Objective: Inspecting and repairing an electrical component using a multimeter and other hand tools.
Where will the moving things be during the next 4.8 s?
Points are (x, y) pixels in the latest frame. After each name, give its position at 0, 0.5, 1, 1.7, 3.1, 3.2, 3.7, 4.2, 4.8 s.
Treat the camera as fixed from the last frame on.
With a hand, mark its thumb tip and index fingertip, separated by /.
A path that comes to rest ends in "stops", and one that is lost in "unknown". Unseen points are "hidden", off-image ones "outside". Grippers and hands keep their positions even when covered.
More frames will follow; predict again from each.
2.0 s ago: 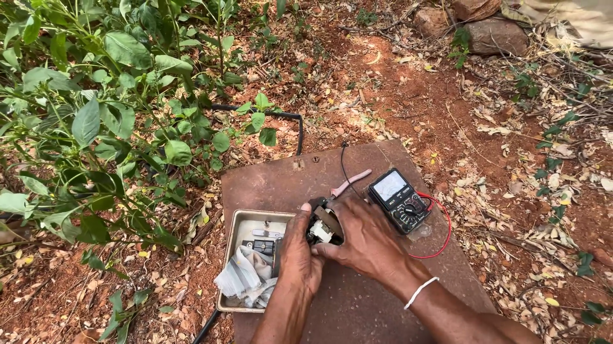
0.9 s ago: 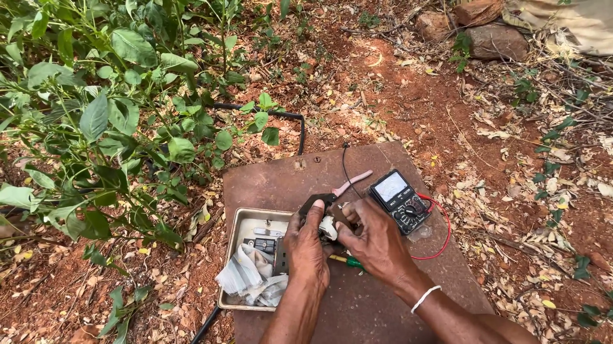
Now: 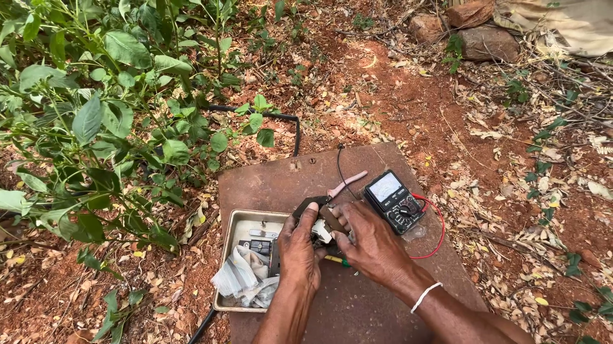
black contactor housing: (310, 212) (311, 212) (315, 219) (309, 219) (313, 219) (317, 220) (319, 221) (318, 209) (347, 222)
laminated iron core: (332, 220) (331, 228) (347, 217) (355, 226) (354, 233) (362, 231) (365, 225) hidden hidden
white plastic coil bobbin: (322, 231) (324, 233) (334, 220) (321, 226) (332, 226) (338, 218) hidden hidden hidden
left hand: (311, 206)/(311, 207) (305, 206)/(310, 207) (299, 205)/(312, 204) (294, 207)/(309, 206) (297, 205)/(309, 204) (298, 203)/(308, 203) (304, 208)/(305, 205) (337, 216)/(312, 198) (360, 249)/(341, 201)
right hand: (337, 235)/(336, 211) (336, 240)/(337, 221) (347, 227)/(348, 213) (364, 226)/(353, 219) (326, 256)/(329, 206) (334, 247)/(332, 208) (354, 230)/(354, 216) (357, 207)/(344, 217) (354, 214)/(337, 212)

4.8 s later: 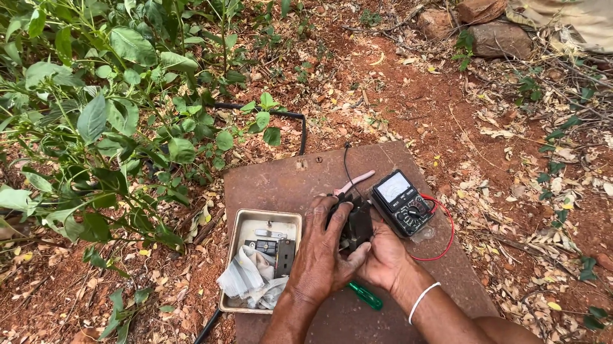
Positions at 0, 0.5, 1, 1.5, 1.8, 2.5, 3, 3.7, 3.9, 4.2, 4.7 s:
black contactor housing: (352, 223) (320, 208) (322, 210) (334, 225) (339, 230) (335, 225) (333, 228) stops
small metal contact strips: hidden (356, 250) (352, 242) (359, 212) (367, 222) (361, 217) (373, 225) (377, 228) (372, 224) (355, 221) (354, 221)
left hand: (365, 250)/(347, 201) (324, 205)/(311, 195) (333, 210)/(311, 203) (339, 206)/(326, 207) (329, 198)/(317, 206) (321, 234)/(313, 204) (331, 246)/(331, 228) (354, 261)/(346, 234) (351, 261)/(346, 228) (355, 264)/(346, 224) (355, 259)/(341, 226)
right hand: (359, 214)/(342, 212) (357, 227)/(340, 234) (346, 224)/(346, 209) (355, 219)/(350, 202) (374, 204)/(356, 205) (361, 220)/(361, 203) (371, 213)/(356, 215) (383, 215)/(365, 220) (383, 220)/(367, 220) (365, 229)/(361, 224) (370, 247)/(369, 236)

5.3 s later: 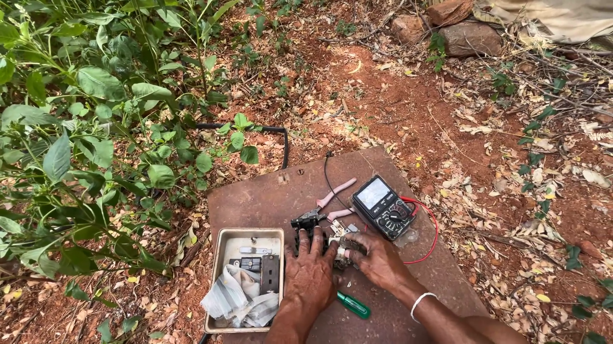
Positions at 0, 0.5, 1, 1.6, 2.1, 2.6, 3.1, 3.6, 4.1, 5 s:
laminated iron core: (351, 247) (350, 248) (352, 249) (395, 205) (406, 212) (401, 201) (358, 177) (378, 233) (382, 250) (296, 142)
black analog multimeter: (383, 207) (383, 207) (383, 207) (380, 205) (374, 213) (374, 191) (303, 179) (274, 194) stops
red test lead with probe: (437, 232) (437, 232) (437, 232) (437, 232) (437, 232) (437, 232) (437, 232) (437, 232) (437, 232) (293, 169)
left hand: (338, 280)/(333, 241) (326, 280)/(333, 242) (326, 275)/(331, 241) (335, 268)/(333, 226) (376, 236)/(349, 215) (378, 200)/(351, 186) (284, 189)/(275, 183) (257, 197)/(248, 194) (258, 206)/(252, 194) (292, 226)/(282, 202)
right hand: (345, 256)/(348, 239) (344, 261)/(345, 241) (344, 260)/(346, 240) (386, 210)/(395, 200) (396, 208)/(402, 208) (393, 201)/(399, 196) (354, 182)/(352, 178) (363, 238)/(368, 233) (388, 255)/(392, 247) (282, 146)/(285, 145)

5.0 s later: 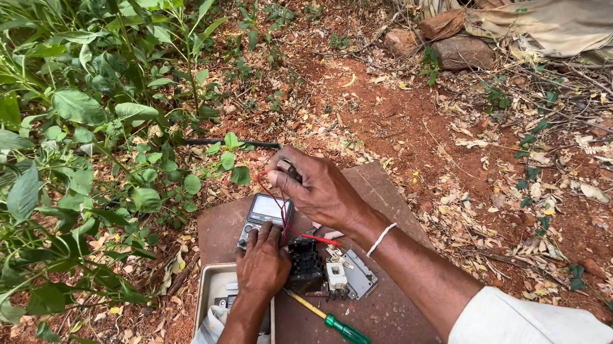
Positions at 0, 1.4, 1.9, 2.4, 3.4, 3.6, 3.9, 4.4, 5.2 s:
laminated iron core: (287, 169) (382, 260) (376, 238) (375, 243) (378, 246) (377, 245) (384, 252) (392, 258) (384, 244)
red test lead with probe: (283, 203) (295, 202) stops
left hand: (284, 250)/(275, 224) (348, 287)/(354, 264) (348, 287)/(357, 260) (347, 290)/(358, 263) stops
right hand: (272, 174)/(276, 172) (392, 262)/(379, 250) (392, 247)/(386, 246) (379, 253)/(370, 233) (385, 251)/(378, 236) (381, 251)/(375, 235) (385, 256)/(379, 242) (395, 259)/(389, 247) (383, 250)/(381, 234)

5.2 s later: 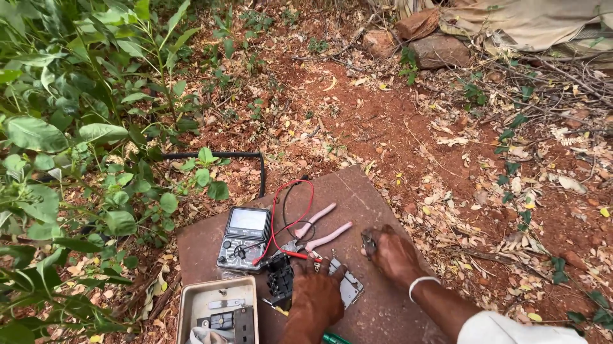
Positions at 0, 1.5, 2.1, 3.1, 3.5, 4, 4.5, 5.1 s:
laminated iron core: (369, 243) (372, 231) (372, 228) (361, 234) (365, 256) (370, 254) (376, 256) (373, 241)
right hand: (369, 249)/(366, 232) (378, 233)/(371, 219) (369, 233)/(370, 218) (364, 241)/(359, 219) (362, 264)/(360, 241) (370, 260)/(363, 242) (373, 259)/(370, 240) (364, 249)/(369, 234)

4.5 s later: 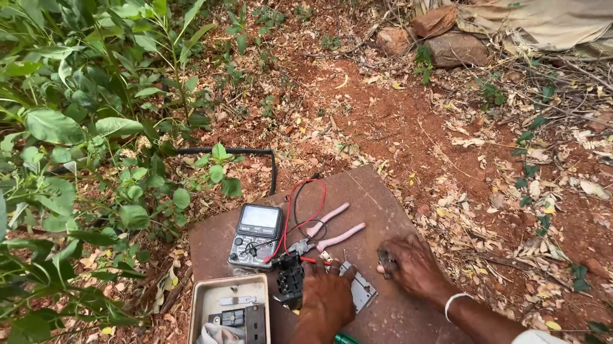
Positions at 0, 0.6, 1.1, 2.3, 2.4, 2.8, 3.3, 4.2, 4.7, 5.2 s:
laminated iron core: (387, 262) (385, 246) (381, 268) (373, 245) (372, 251) (378, 249) (381, 251) (381, 270) (381, 271) (380, 263)
left hand: (349, 305)/(351, 266) (344, 300)/(349, 263) (339, 298)/(348, 266) (346, 299)/(352, 264) (345, 297)/(350, 266) (358, 299)/(356, 261) (365, 281)/(362, 264) (361, 280)/(359, 263) (366, 282)/(361, 267) (363, 277)/(362, 264)
right hand: (384, 265)/(381, 246) (375, 254)/(381, 239) (386, 262)/(379, 251) (371, 252)/(369, 230) (367, 256)/(371, 233) (370, 256)/(374, 235) (376, 257)/(379, 233) (376, 274)/(376, 253) (383, 276)/(378, 255) (381, 268)/(379, 252)

